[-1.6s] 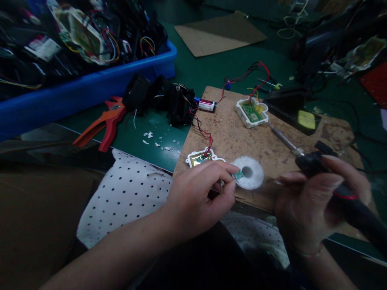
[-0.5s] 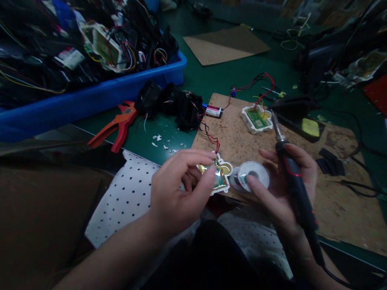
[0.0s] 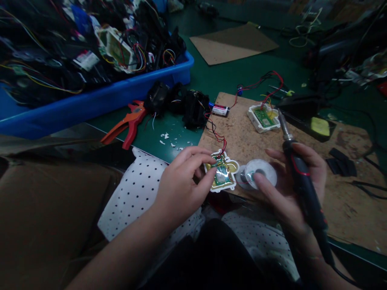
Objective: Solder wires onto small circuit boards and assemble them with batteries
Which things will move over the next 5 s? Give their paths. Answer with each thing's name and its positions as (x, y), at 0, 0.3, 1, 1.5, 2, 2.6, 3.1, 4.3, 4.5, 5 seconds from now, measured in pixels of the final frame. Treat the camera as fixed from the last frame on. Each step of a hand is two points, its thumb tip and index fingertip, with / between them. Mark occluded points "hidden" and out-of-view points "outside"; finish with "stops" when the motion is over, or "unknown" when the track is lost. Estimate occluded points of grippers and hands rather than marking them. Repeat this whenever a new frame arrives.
black and red soldering iron: (299, 175) (300, 174) (301, 176) (302, 175) (299, 173) (302, 175) (361, 186) (336, 198) stops
white housing with circuit board and wires: (221, 173) (222, 173) (225, 177) (223, 167) (220, 165) stops
left hand: (212, 170)/(215, 165) (213, 167)/(217, 164) (243, 163)/(244, 168) (240, 192)/(246, 192) (241, 181)/(243, 183) (244, 182)/(243, 187) stops
right hand: (253, 180)/(295, 145) (253, 180)/(294, 146) (255, 182)/(292, 148) (254, 183)/(292, 148) (254, 182)/(291, 147) (255, 182)/(293, 149) outside/(346, 164) (343, 183)/(330, 197) unknown

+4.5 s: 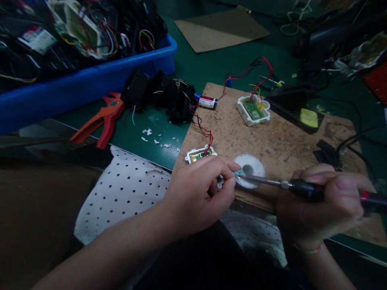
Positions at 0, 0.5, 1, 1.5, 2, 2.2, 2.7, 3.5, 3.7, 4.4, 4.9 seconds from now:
black and red soldering iron: (323, 193) (323, 193) (327, 193) (322, 192) (326, 193) (335, 191) (348, 186) (289, 167) (286, 165) stops
white housing with circuit board and wires: (204, 162) (204, 162) (204, 162) (204, 162) (204, 162) (204, 162) (204, 162) (204, 162) (204, 162) (206, 170) (206, 170)
left hand: (229, 180)/(228, 185) (229, 180)/(228, 185) (229, 180)/(229, 187) (229, 180)/(228, 186) (228, 180)/(228, 186) (228, 180)/(228, 187) (229, 180)/(229, 187) (210, 168)/(213, 163) (188, 157)/(192, 149) (202, 164)/(207, 163) (202, 164)/(206, 163)

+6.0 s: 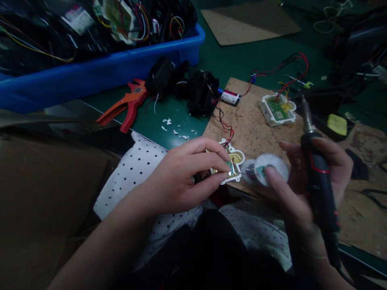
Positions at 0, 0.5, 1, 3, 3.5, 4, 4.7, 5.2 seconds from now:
black and red soldering iron: (318, 169) (321, 171) (321, 170) hidden (373, 203) (364, 200) (362, 200) (377, 201)
white housing with circuit board and wires: (227, 164) (230, 161) (234, 171) (223, 155) stops
left hand: (224, 174)/(230, 176) (249, 170)/(249, 163) (254, 175)/(255, 177) (253, 174)/(252, 180) stops

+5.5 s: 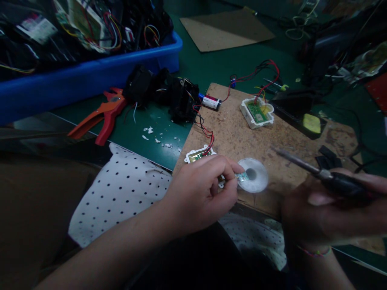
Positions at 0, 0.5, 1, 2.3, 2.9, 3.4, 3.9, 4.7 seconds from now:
black and red soldering iron: (326, 191) (294, 178) (294, 177) (294, 178) (298, 177) (321, 193) (344, 210) (332, 204)
white housing with circuit board and wires: (203, 162) (203, 162) (210, 172) (212, 177) stops
left hand: (231, 182)/(229, 187) (232, 182)/(232, 186) (213, 161)/(215, 158) (230, 178)/(234, 181) (234, 180)/(235, 184) (231, 178)/(232, 183) stops

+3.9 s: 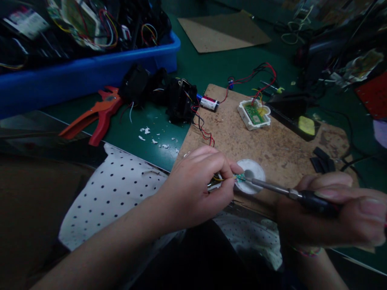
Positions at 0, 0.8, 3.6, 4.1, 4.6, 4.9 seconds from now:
black and red soldering iron: (337, 210) (326, 205) hidden (352, 98) (344, 103) (344, 103)
white housing with circuit board and wires: (212, 178) (211, 178) (212, 177) (214, 183) (218, 185) (216, 181)
left hand: (229, 179)/(230, 185) (229, 180)/(231, 185) (229, 181)/(230, 187) (231, 182)/(232, 190) (228, 184)/(235, 178) (222, 186)/(225, 173)
right hand: (347, 199)/(322, 187) (344, 191)/(313, 198) unknown

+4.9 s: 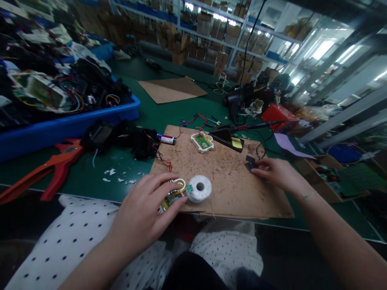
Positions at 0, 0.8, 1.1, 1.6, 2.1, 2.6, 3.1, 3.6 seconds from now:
tiny green circuit board: (189, 188) (177, 152) (183, 158) (187, 160) (184, 159) (183, 160) stops
white housing with circuit board and wires: (172, 196) (172, 178) (172, 178) (172, 178) (172, 178) (172, 178) hidden hidden
black heat-shrink sleeve: (249, 166) (214, 152) (191, 145) (196, 148) (193, 154) (190, 156) stops
left hand: (181, 200)/(182, 189) (174, 162)/(177, 162) (178, 165)/(182, 167) (182, 165)/(186, 170) (179, 165)/(183, 168) (179, 166)/(183, 170) (175, 169)/(177, 174) (178, 169)/(182, 173)
right hand: (252, 170)/(255, 168) (213, 158)/(213, 147) (190, 148)/(185, 141) (198, 147)/(191, 147) (192, 151)/(192, 152) (190, 153)/(188, 152) (188, 156)/(188, 153) (189, 160)/(188, 154)

